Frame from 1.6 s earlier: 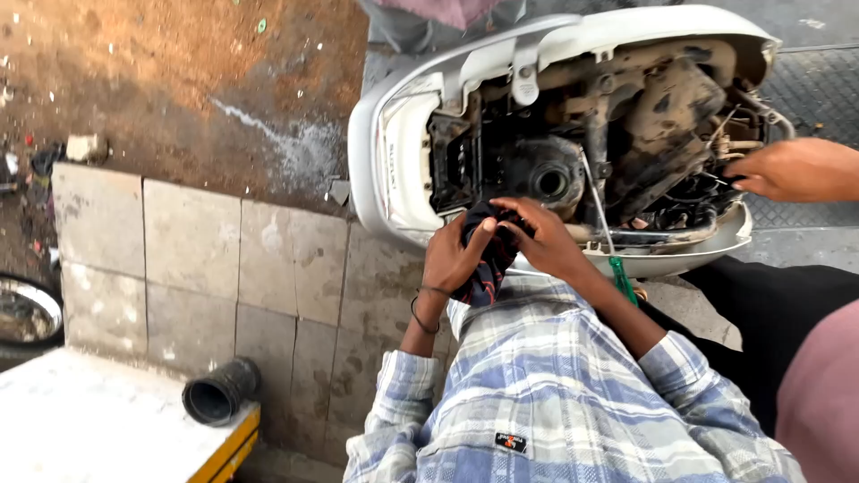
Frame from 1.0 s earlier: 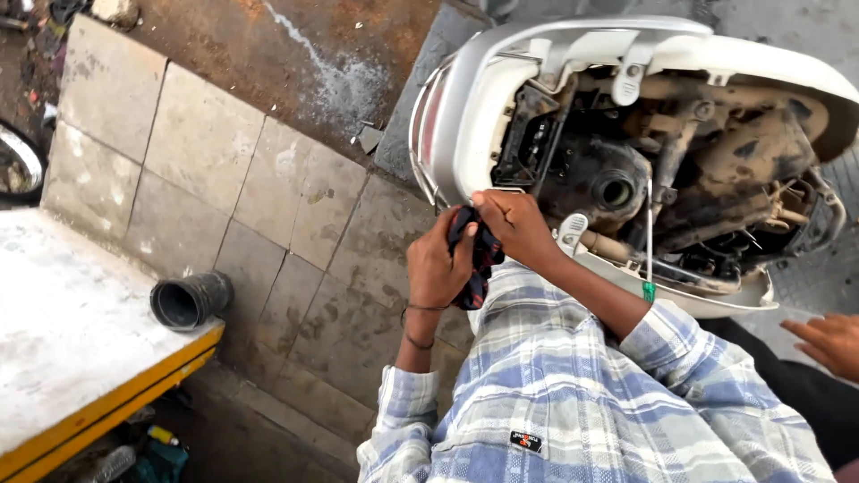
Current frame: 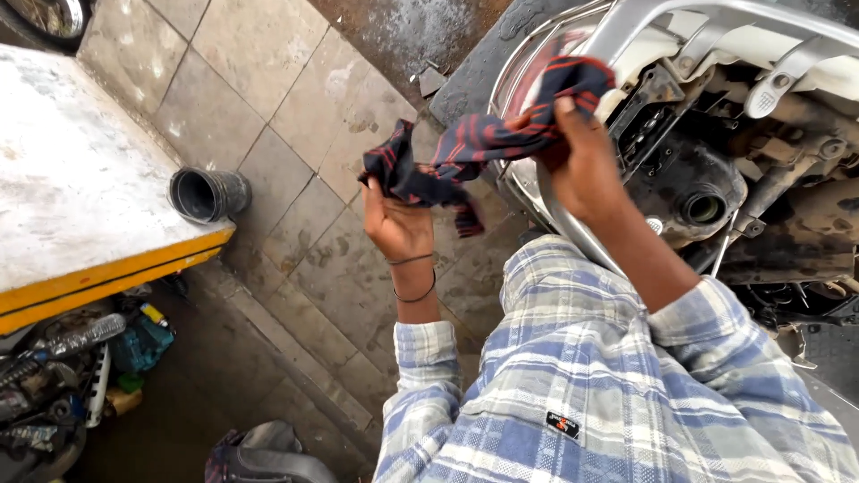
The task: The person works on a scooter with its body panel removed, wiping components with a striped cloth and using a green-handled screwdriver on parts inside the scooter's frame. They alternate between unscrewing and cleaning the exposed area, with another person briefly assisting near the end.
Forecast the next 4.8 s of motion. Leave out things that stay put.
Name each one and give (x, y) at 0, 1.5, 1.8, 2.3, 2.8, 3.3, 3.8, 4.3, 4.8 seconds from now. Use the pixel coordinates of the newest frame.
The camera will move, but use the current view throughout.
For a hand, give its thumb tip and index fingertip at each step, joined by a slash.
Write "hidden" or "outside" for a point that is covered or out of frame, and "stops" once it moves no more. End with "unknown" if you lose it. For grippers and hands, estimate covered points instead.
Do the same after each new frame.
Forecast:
dark cloth with red stripes: (476, 141) (709, 210) (677, 154) (649, 153) (636, 148) (631, 176) (602, 190) (640, 197) (662, 179)
green-handled screwdriver: (721, 252) (721, 252) (721, 252) (718, 259) (771, 251) (719, 169) (693, 155) (756, 194) (717, 199)
left hand: (371, 181)/(379, 160) (613, 235)/(666, 187) (615, 175)/(645, 142) (584, 179)/(626, 142) (586, 174)/(616, 146) (621, 217)/(645, 182) (559, 253)/(569, 201) (638, 241)/(626, 192) (658, 238)/(676, 199)
right hand: (567, 100)/(538, 115) (790, 201)/(802, 202) (725, 196)/(781, 178) (677, 315)/(707, 300) (791, 328)/(808, 294) (744, 216)/(735, 205) (706, 207)/(710, 195) (772, 233)/(774, 208) (750, 249)/(741, 241)

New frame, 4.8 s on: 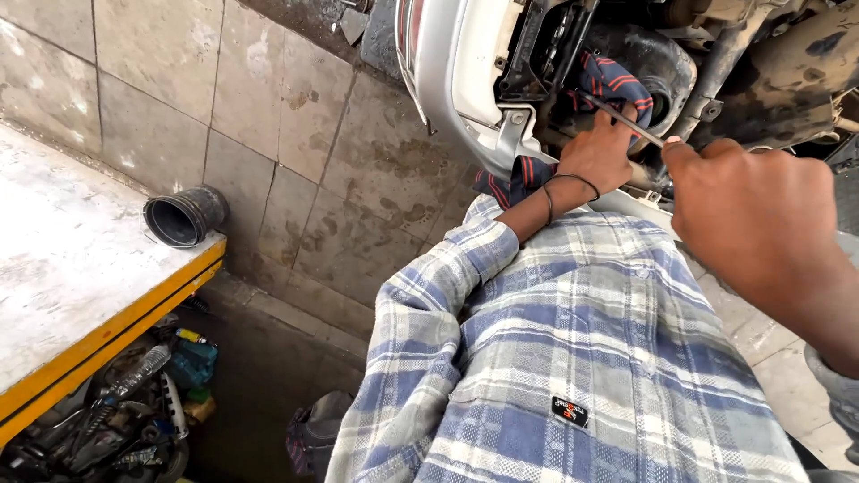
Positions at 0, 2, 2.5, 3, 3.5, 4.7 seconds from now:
dark cloth with red stripes: (611, 91) (562, 121) (478, 135) (488, 97) (476, 84) (602, 91)
green-handled screwdriver: (651, 137) (626, 44) (589, 109) (596, 121) (592, 84) (675, 98)
left hand: (621, 158)/(631, 109) (485, 146)/(485, 132) (434, 175)/(419, 141) (423, 101)/(419, 103) (539, 97)/(534, 66) (595, 121)/(572, 90)
right hand: (702, 176)/(693, 168) (736, 27)/(723, 18) (670, 101)/(671, 74) (674, 121)/(676, 95) (671, 76)/(662, 52) (736, 122)/(734, 94)

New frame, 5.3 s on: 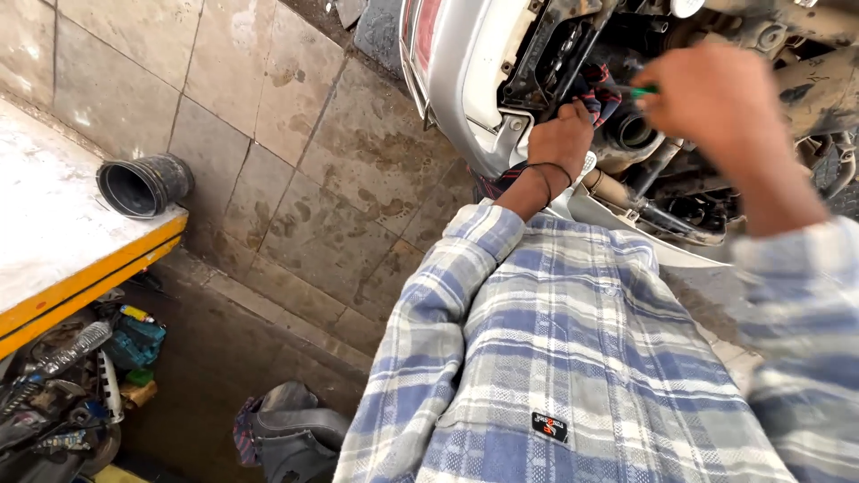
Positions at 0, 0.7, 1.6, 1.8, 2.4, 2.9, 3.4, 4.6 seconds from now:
green-handled screwdriver: (634, 91) (636, 129) (717, 127) (682, 103) (704, 113) (659, 127) (662, 107) hidden
left hand: (576, 127)/(574, 101) (586, 145)/(596, 101) (571, 138)/(574, 105) (574, 125)/(578, 108) (569, 133)/(573, 101) (606, 135)/(619, 100) (569, 134)/(575, 96) (588, 139)/(597, 99)
right hand: (648, 106)/(648, 85) (666, 172)/(654, 144) (751, 151)/(750, 130) (717, 131)/(716, 107) (743, 137)/(738, 113) (710, 168)/(691, 151) (687, 137)/(683, 114) (622, 76)/(616, 78)

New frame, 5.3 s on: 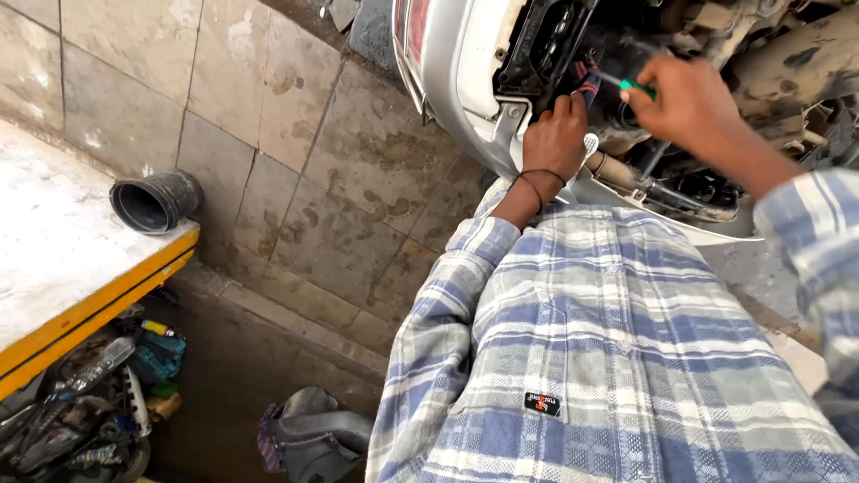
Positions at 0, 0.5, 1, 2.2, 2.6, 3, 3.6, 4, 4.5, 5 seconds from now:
dark cloth with red stripes: (587, 83) (566, 85) (580, 76) (576, 33) (589, 41) (589, 89) (595, 67) (580, 89) (575, 86) (569, 75)
green-handled screwdriver: (621, 83) (706, 151) (619, 103) (656, 141) (602, 100) (710, 135) (674, 94) (685, 91) (695, 88) (668, 146)
left hand: (575, 135)/(577, 100) (550, 99)/(544, 79) (569, 129)/(557, 68) (570, 29)/outside (582, 27)/(571, 19) (603, 147)/(610, 112) (613, 129)/(613, 99) (561, 130)/(556, 78) (543, 113)/(560, 62) (555, 72)/(561, 49)
right hand: (628, 97)/(647, 87) (758, 194)/(762, 188) (631, 123)/(645, 122) (669, 184)/(680, 180) (622, 138)/(616, 105) (738, 159)/(742, 141) (698, 117)/(705, 100) (633, 108)/(635, 105) (736, 111)/(739, 98) (699, 187)/(706, 164)

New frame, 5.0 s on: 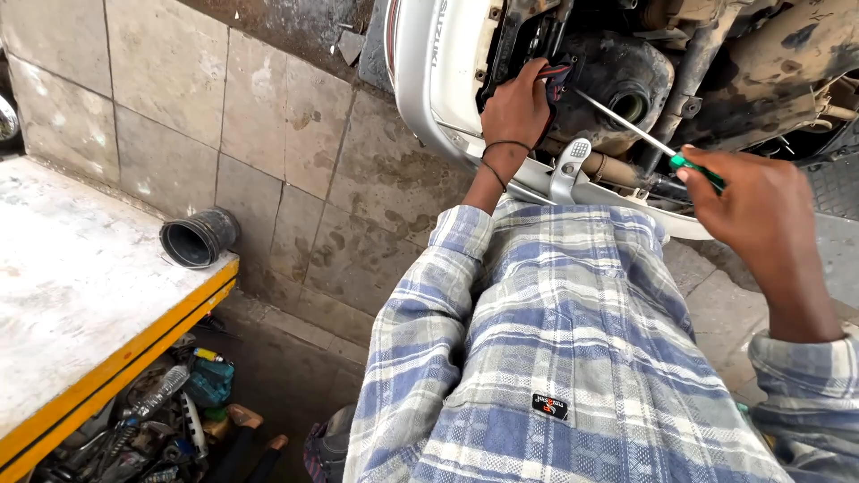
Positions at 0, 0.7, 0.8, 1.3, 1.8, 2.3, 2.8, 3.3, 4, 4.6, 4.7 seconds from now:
green-handled screwdriver: (654, 141) (648, 128) (652, 118) (592, 76) (564, 70) (542, 65) (599, 108) (577, 120) (580, 109) (583, 99) (589, 118)
left hand: (540, 82)/(543, 60) (538, 88)/(539, 70) (538, 92)/(544, 73) (550, 129)/(546, 78) (555, 104)/(553, 103) (549, 100)/(549, 89) (551, 102)/(549, 98) (554, 95)/(552, 86) (541, 104)/(540, 101) (548, 115)/(546, 112) (547, 115)/(546, 112)
right hand: (689, 178)/(694, 155) (685, 160)/(691, 142) (684, 148)/(693, 131) (626, 97)/(624, 90) (597, 82)/(601, 73) (582, 59)/(566, 53) (610, 122)/(610, 109) (579, 130)/(579, 127) (567, 63)/(579, 58) (587, 108)/(589, 91) (596, 129)/(601, 111)

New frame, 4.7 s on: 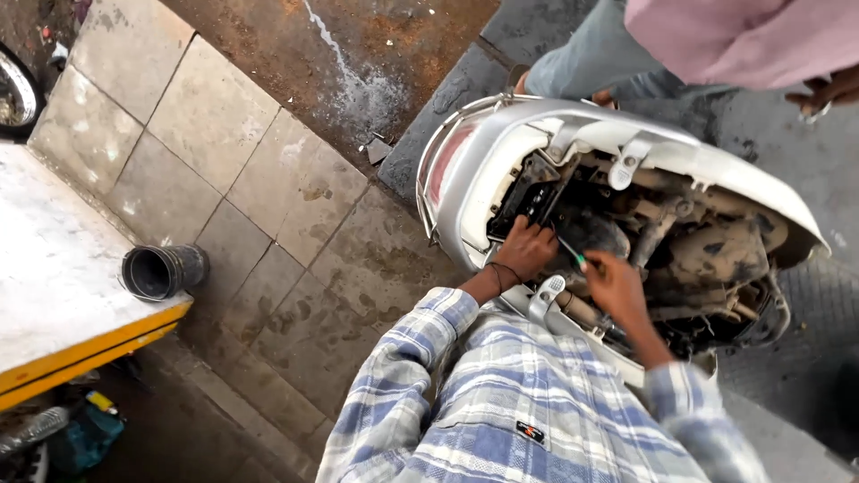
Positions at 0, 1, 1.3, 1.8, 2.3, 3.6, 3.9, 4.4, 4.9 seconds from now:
green-handled screwdriver: (577, 256) (574, 222) (568, 211) (593, 240) (622, 281) (574, 214) (594, 244) (638, 280) (623, 270)
left hand: (546, 246)/(545, 243) (560, 250)/(559, 246) (557, 253)/(558, 245) (557, 257)/(563, 240) (560, 258)/(568, 243) (553, 222)/(561, 209) (557, 220)/(564, 212) (538, 211)/(542, 206) (551, 195)/(556, 188)
right hand: (583, 266)/(587, 253) (578, 228)/(575, 216) (578, 210)/(569, 201) (602, 253)/(603, 241) (655, 326)/(658, 307) (575, 226)/(571, 212) (600, 256)/(603, 243) (671, 321)/(677, 299) (642, 305)/(645, 283)

